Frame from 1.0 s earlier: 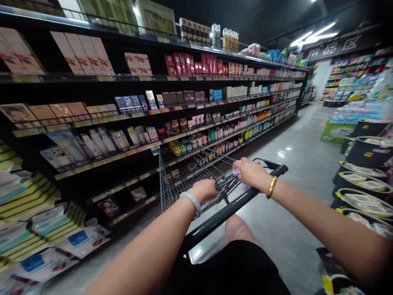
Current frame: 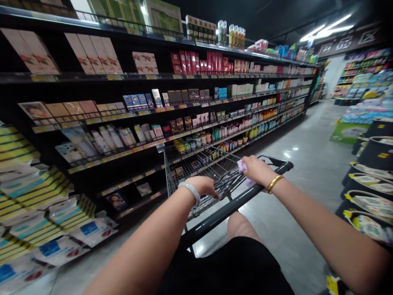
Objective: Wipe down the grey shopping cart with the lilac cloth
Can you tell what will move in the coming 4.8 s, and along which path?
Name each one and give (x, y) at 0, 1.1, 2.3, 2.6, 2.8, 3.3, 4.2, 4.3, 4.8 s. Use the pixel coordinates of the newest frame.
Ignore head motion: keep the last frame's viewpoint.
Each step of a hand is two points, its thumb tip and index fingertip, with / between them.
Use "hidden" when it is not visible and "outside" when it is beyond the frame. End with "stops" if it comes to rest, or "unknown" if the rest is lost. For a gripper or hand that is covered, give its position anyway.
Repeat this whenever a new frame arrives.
grey wire shopping cart: (209, 182) (218, 178) (218, 181) (216, 180) (216, 180) (217, 180) (215, 180) (211, 181) (198, 178)
lilac cloth: (244, 169) (207, 196) (203, 215) (205, 225) (214, 226) (202, 254) (207, 233) (214, 232) (241, 203)
left hand: (221, 199)/(213, 188) (210, 208)/(205, 210) (201, 206)/(210, 210) (199, 206)/(210, 211) (202, 205)/(212, 212) (199, 202)/(214, 207) (200, 192)/(199, 210) (201, 192)/(201, 210) (208, 192)/(208, 202)
right hand: (246, 169)/(243, 165) (213, 201)/(207, 197) (215, 224)/(204, 218) (218, 232)/(209, 233) (221, 234)/(213, 235) (217, 256)/(207, 255) (215, 244)/(215, 245) (222, 240)/(219, 242) (245, 209)/(243, 208)

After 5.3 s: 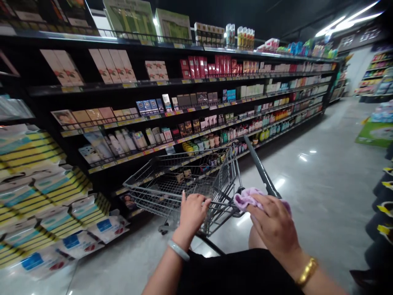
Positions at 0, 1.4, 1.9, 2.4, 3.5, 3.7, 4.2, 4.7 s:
grey wire shopping cart: (193, 184) (176, 193) (173, 192) (169, 191) (171, 186) stops
lilac cloth: (249, 199) (208, 185) (194, 193) (205, 198) (208, 195) (209, 204) (200, 213) (194, 206)
left hand: (210, 198)/(208, 201) (183, 203)/(179, 208) (184, 197)/(178, 209) (184, 192)/(178, 213) (186, 188)/(181, 206) (186, 188)/(181, 207) (185, 188)/(181, 205) (186, 189)/(182, 200)
right hand: (251, 208)/(243, 204) (212, 190)/(204, 185) (202, 197)/(193, 196) (210, 200)/(205, 196) (210, 197)/(208, 194) (210, 207)/(208, 204) (203, 214)/(202, 211) (198, 207)/(196, 204)

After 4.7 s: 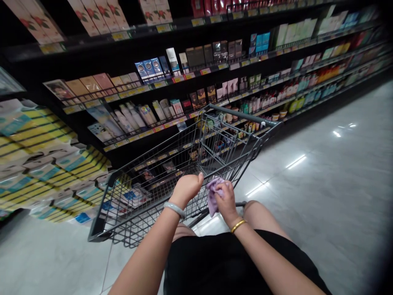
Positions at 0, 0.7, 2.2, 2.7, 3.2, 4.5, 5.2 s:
grey wire shopping cart: (185, 170) (186, 172) (185, 171) (187, 169) (188, 167) (207, 162) (218, 163)
lilac cloth: (213, 193) (204, 208) (167, 210) (166, 190) (198, 179) (219, 167) (225, 176)
left hand: (203, 175)/(198, 186) (198, 182)/(198, 179) (161, 198)/(161, 205) (163, 199)/(164, 203) (162, 198)/(165, 196) (208, 184)/(205, 185) (224, 184)/(220, 190)
right hand: (218, 195)/(216, 192) (208, 203)/(203, 201) (171, 219)/(160, 220) (174, 194)/(165, 189) (197, 172)/(196, 172) (224, 168)/(220, 165) (233, 180)/(225, 174)

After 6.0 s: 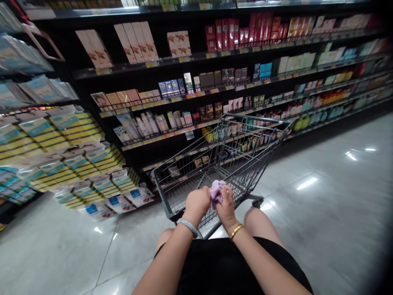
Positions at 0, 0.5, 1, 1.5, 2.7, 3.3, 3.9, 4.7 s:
lilac cloth: (217, 191) (218, 197) (212, 213) (205, 221) (205, 236) (222, 204) (207, 211) (220, 197)
left hand: (210, 190)/(206, 194) (210, 189)/(205, 194) (212, 190)/(207, 194) (190, 205)/(187, 210) (200, 206)/(197, 210) (202, 211)/(204, 217) (203, 213)/(203, 221) (210, 219)/(209, 225)
right hand: (218, 199)/(216, 191) (219, 204)/(216, 196) (215, 211)/(215, 205) (207, 221)/(205, 216) (205, 223)/(209, 218) (221, 200)/(216, 195) (205, 197)/(200, 188) (212, 191)/(218, 190)

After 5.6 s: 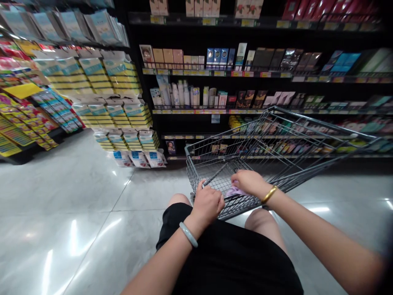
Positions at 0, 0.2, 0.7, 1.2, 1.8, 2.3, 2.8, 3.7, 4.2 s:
lilac cloth: (235, 191) (223, 186) (233, 190) (231, 193) (225, 186) (232, 192) (245, 187) (242, 200) (244, 200)
right hand: (233, 184)/(232, 187) (226, 186)/(225, 188) (231, 183)/(231, 184) (229, 185)/(231, 187) (225, 193)/(227, 191) (234, 194)/(234, 185) (244, 185)/(241, 180) (237, 182)/(236, 184) (236, 181)/(240, 186)

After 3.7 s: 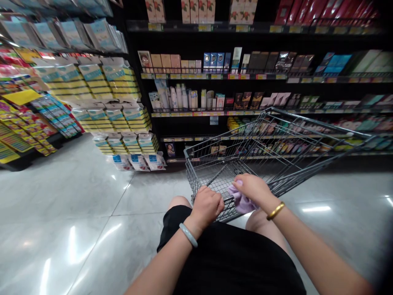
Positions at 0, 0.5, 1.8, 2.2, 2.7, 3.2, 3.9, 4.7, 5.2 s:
grey wire shopping cart: (257, 161) (256, 160) (255, 161) (255, 160) (255, 161) (249, 159) (241, 159) (242, 162) (249, 164)
lilac cloth: (241, 200) (243, 200) (238, 197) (240, 201) (240, 199) (221, 193) (246, 199) (241, 214) (243, 201)
left hand: (221, 199)/(218, 205) (221, 199)/(218, 205) (222, 200)/(219, 207) (225, 204)/(222, 211) (221, 200)/(216, 207) (213, 187)/(209, 197) (234, 195)/(232, 202) (223, 190)/(219, 196) (234, 202)/(231, 205)
right hand: (235, 183)/(235, 184) (234, 181)/(238, 187) (234, 181)/(235, 182) (238, 182)/(237, 183) (239, 183)/(238, 184) (216, 185)/(216, 185) (240, 183)/(238, 184) (236, 191)/(235, 194) (238, 200)/(237, 199)

